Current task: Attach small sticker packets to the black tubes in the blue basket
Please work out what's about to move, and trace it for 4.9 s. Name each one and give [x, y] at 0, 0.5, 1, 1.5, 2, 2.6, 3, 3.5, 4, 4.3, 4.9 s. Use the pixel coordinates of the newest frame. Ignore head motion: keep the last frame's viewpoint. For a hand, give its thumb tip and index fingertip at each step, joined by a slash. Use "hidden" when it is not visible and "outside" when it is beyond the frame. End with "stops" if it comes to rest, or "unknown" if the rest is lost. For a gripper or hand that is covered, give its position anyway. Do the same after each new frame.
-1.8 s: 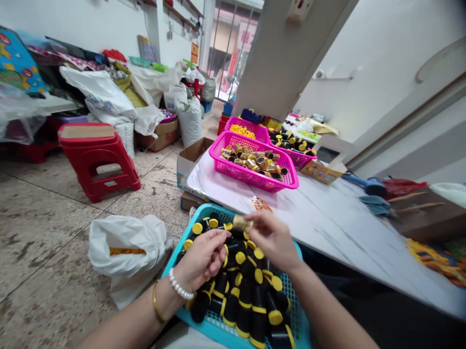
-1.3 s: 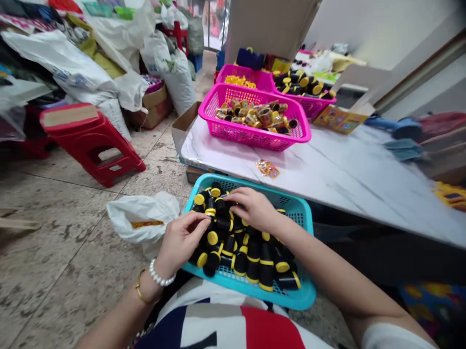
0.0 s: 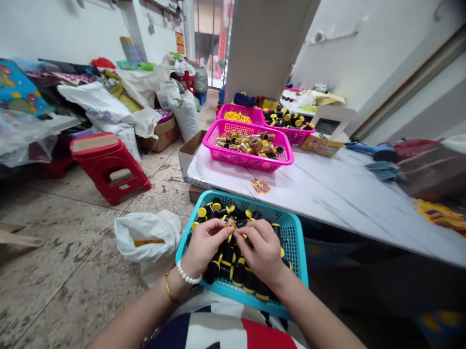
orange printed sticker sleeve: [232, 227] [231, 245] [231, 251] [222, 256] [220, 257] [214, 267] [213, 241] [217, 248] [218, 249] [215, 256] [228, 251]
black tube with yellow cap: hidden hidden hidden hidden hidden hidden [237, 234] [230, 245] [229, 251] [218, 258] [230, 251]
left hand: [235, 227]/[233, 228] [215, 241]/[219, 247] [214, 249]/[213, 244] [217, 259]/[216, 258] [213, 259]/[215, 253] [210, 260]/[211, 261] [205, 243]/[207, 243] [213, 244]/[215, 244] [215, 249]/[213, 238] [226, 260]/[225, 251] [236, 260]/[235, 246]
right hand: [241, 234]/[239, 232] [238, 237]/[238, 251] [239, 247]/[240, 262] [232, 256]/[231, 268] [227, 260]/[225, 268] [229, 226]/[225, 216] [237, 236]/[235, 223] [229, 250]/[238, 239] [226, 258]/[236, 246] [229, 266]/[229, 256] [237, 257]/[238, 250]

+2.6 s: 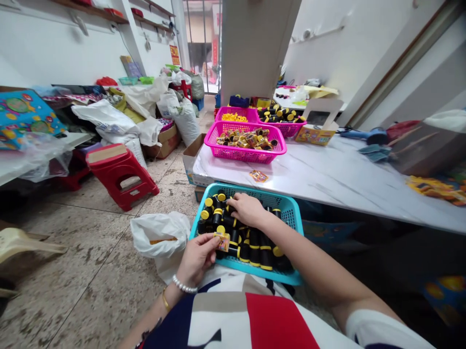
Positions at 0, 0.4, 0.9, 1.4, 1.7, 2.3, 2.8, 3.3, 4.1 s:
orange printed sticker sleeve: [223, 242] [221, 222] [224, 228] [225, 226] [223, 231] [234, 226] [237, 228] [238, 199] hidden
black tube with yellow cap: hidden [240, 213] [235, 223] [235, 226] [226, 232] [235, 226] [239, 229] [239, 200] hidden
left hand: [220, 236]/[221, 239] [214, 223]/[216, 224] [221, 224]/[222, 225] [223, 226]/[221, 220] [232, 232]/[232, 228] [240, 231]/[240, 223] [236, 224]/[235, 230] [230, 212]/[234, 218] [238, 210]/[239, 213]
right hand: [233, 211]/[230, 203] [240, 214]/[238, 204] [235, 226]/[242, 218] [233, 232]/[240, 221] [235, 238]/[235, 230] [242, 229]/[242, 225] [245, 233]/[246, 227] [243, 200]/[242, 193] [263, 176]/[262, 175]

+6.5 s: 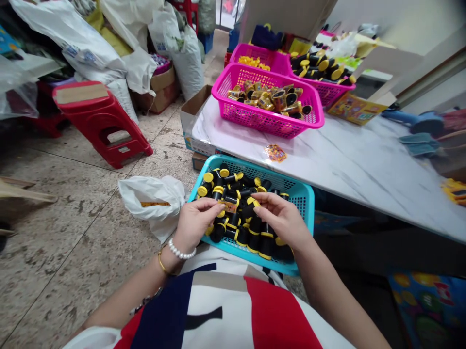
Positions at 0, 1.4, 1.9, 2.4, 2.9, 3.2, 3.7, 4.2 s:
orange printed sticker sleeve: [229, 206] [232, 208] [234, 211] [238, 214] [242, 224] [247, 218] [242, 218] [242, 206]
black tube with yellow cap: [250, 207] [243, 211] [237, 212] [241, 215] [243, 225] [248, 220] [243, 220] [244, 207]
left hand: [225, 206]/[224, 209] [229, 203]/[228, 206] [246, 220]/[244, 207] [247, 213]/[246, 214] [243, 211]/[243, 220] [245, 213]/[245, 220] [248, 209]/[244, 222] [251, 210]/[249, 207]
right hand: [254, 207]/[252, 197] [247, 213]/[249, 206] [246, 221]/[247, 204] [248, 221]/[246, 203] [251, 228]/[250, 221] [254, 227]/[256, 221] [252, 228]/[252, 227] [249, 216]/[249, 209]

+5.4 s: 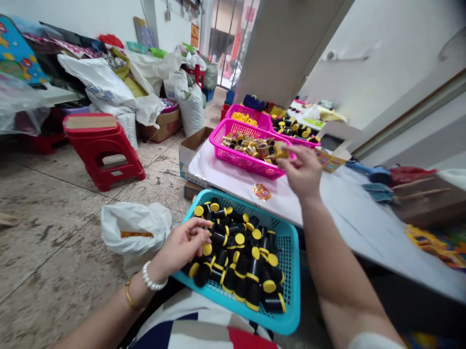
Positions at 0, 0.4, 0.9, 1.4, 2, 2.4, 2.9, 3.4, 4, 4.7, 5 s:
orange printed sticker sleeve: hidden hidden hidden hidden [264, 192] [268, 195] [241, 232] [225, 217] [229, 231] [229, 234] [222, 232]
orange printed sticker sleeve: hidden hidden hidden hidden hidden hidden [243, 249] [249, 196] [252, 189] stops
left hand: [211, 232]/[211, 227] [207, 238]/[208, 230] [216, 243]/[220, 235] [229, 240]/[232, 237] [233, 245]/[235, 248] [243, 228]/[242, 227] [240, 235]/[236, 247] [225, 210]/[219, 221] [222, 223]/[221, 226] [225, 235]/[228, 233] [220, 234]/[220, 235]
right hand: [278, 165]/[283, 151] [234, 228]/[231, 223] [253, 226]/[248, 219] [252, 237]/[250, 228] [270, 192]/[267, 187] [270, 201]/[266, 198] [245, 232]/[242, 248] [252, 190]/[255, 202] [236, 224]/[239, 242] [235, 231]/[234, 245] [227, 240]/[224, 246]

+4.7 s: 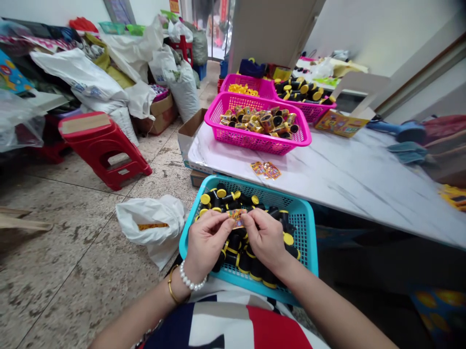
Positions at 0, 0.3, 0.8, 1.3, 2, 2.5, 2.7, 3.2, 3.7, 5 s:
orange printed sticker sleeve: [237, 218] [230, 217] [226, 225] [231, 222] [237, 218] [246, 222] [247, 226] [243, 226] [243, 221] [246, 224]
left hand: [233, 220]/[235, 217] [227, 219]/[229, 220] [223, 222]/[225, 226] [233, 218]/[234, 223] [238, 214]/[237, 219] [238, 216]/[238, 211] [250, 229]/[249, 217] [257, 234]/[255, 221] [251, 222]/[252, 216] [250, 219]/[247, 226]
right hand: [243, 215]/[244, 228] [236, 224]/[234, 230] [264, 193]/[261, 198] [274, 215]/[271, 212] [257, 222]/[253, 214] [257, 232]/[260, 216] [261, 239]/[260, 223] [258, 236]/[256, 226] [253, 229]/[253, 214] [254, 236]/[256, 221]

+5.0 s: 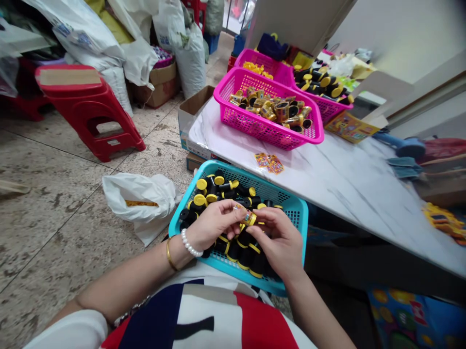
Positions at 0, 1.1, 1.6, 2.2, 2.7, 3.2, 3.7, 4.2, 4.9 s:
orange printed sticker sleeve: [244, 215] [241, 211] [247, 209] [250, 221] [248, 238] [256, 246] [274, 214] hidden hidden
black tube with yellow cap: [246, 217] [242, 213] [248, 211] [251, 223] [248, 241] [257, 250] [276, 216] hidden hidden
left hand: [250, 211]/[245, 217] [250, 216]/[248, 215] [250, 207]/[247, 205] [255, 209]/[246, 221] [257, 219]/[246, 235] [264, 227]/[252, 242] [254, 227]/[248, 224] [194, 231]/[195, 223] [233, 212]/[235, 212]
right hand: [251, 228]/[255, 214] [247, 224]/[250, 212] [256, 214]/[253, 209] [256, 224]/[259, 222] [256, 250]/[252, 253] [267, 256]/[267, 256] [274, 213]/[271, 204] [273, 158]/[271, 152] [235, 224]/[236, 217]

